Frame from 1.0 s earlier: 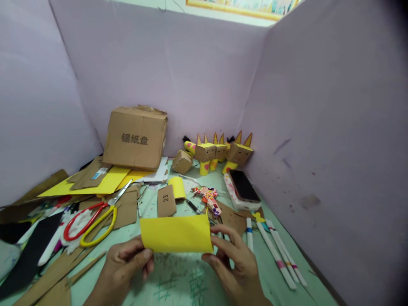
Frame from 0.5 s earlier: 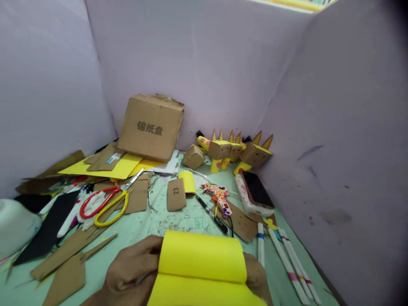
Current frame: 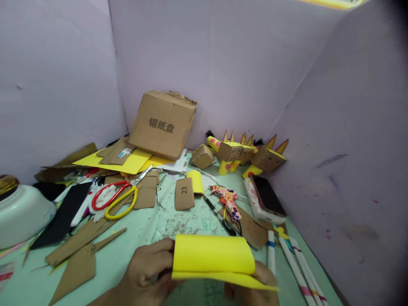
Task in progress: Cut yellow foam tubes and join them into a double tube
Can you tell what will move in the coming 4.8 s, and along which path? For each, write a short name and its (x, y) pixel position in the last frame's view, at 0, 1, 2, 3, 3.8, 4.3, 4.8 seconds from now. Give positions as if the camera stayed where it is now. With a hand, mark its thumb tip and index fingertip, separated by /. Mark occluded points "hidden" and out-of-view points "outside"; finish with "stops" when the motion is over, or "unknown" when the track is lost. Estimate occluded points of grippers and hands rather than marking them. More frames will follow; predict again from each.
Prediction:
yellow foam tube: (214, 257) (206, 239) (227, 243) (204, 267) (202, 255) (200, 258) (191, 263)
left hand: (183, 273)/(198, 268) (185, 241)/(179, 260) (189, 259)/(188, 259) (188, 250)/(191, 242) (188, 252)/(185, 240) (187, 255)/(188, 247) (182, 227)/(176, 242)

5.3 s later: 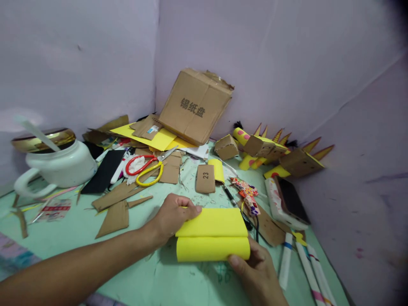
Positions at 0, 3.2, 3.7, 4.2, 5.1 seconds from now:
yellow foam tube: (212, 240) (266, 226) (257, 234) (248, 238) (248, 236)
scissors with red and yellow handles: (150, 165) hidden hidden (177, 217) (179, 218)
right hand: (227, 254)/(220, 232) (291, 234)/(287, 220) (283, 242)/(274, 228) (270, 245)/(266, 245) (269, 247)/(269, 248)

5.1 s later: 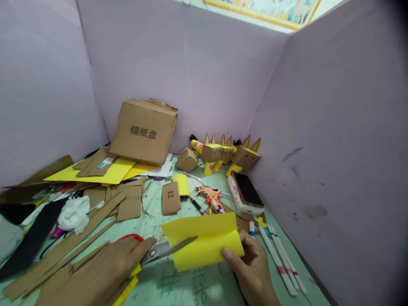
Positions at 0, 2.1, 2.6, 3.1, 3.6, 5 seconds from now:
yellow foam tube: (207, 247) (197, 253) (192, 261) (191, 260) (191, 260) (183, 281)
scissors with red and yellow handles: (142, 258) (143, 265) (148, 268) (149, 270) (149, 269) (151, 273)
left hand: (126, 268)/(157, 244) (124, 272)/(151, 253) (142, 267)/(162, 257) (146, 268)/(162, 257) (142, 269)/(163, 259) (130, 276)/(164, 252)
right hand: (223, 249)/(226, 250) (214, 256)/(224, 256) (207, 263)/(218, 263) (206, 261)/(218, 261) (205, 262)/(218, 264) (196, 275)/(200, 262)

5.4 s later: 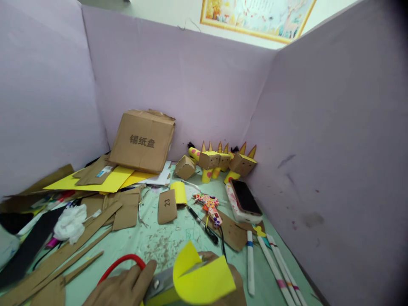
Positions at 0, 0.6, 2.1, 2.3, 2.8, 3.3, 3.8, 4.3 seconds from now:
yellow foam tube: (175, 297) (185, 267) (179, 256) (177, 258) (183, 250) (168, 279) (165, 264) (170, 265)
right hand: (187, 283)/(188, 267) (200, 258)/(202, 258) (188, 260)/(190, 268) (191, 261)/(187, 269) (201, 260)/(199, 274) outside/(179, 302) outside/(184, 293) (184, 268)/(168, 288)

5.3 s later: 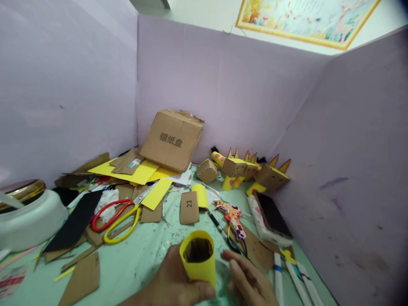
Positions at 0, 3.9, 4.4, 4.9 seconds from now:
yellow foam tube: (200, 259) (243, 266) (247, 274) (201, 265)
scissors with red and yellow handles: (123, 215) hidden (163, 240) (162, 238)
yellow foam offcut strip: (157, 193) hidden (188, 230) (189, 217)

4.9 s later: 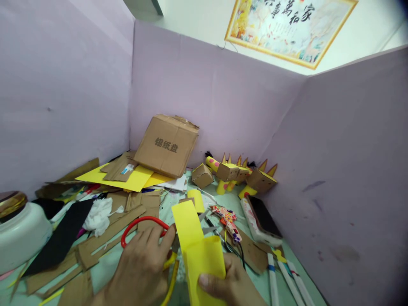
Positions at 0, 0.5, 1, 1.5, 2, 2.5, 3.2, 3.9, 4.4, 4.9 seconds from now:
yellow foam tube: (206, 274) (235, 228) (244, 267) (240, 266) (238, 267) (238, 271) (237, 276) (235, 278) (242, 301) (235, 289)
scissors with red and yellow handles: (163, 248) (154, 231) (169, 243) (186, 257) (186, 256) (183, 260) (182, 260) (181, 264) (179, 270) (179, 272)
yellow foam offcut strip: (187, 224) (214, 193) (219, 200) stops
left hand: (157, 255)/(175, 228) (154, 237)/(164, 218) unknown
right hand: (203, 280)/(194, 275) (227, 219)/(225, 215) (237, 264)/(228, 258) (231, 263)/(227, 262) (229, 265)/(226, 264) (228, 269)/(225, 268) (227, 271)/(223, 273) (224, 274)/(218, 274) (235, 300)/(223, 278) (224, 283)/(213, 279)

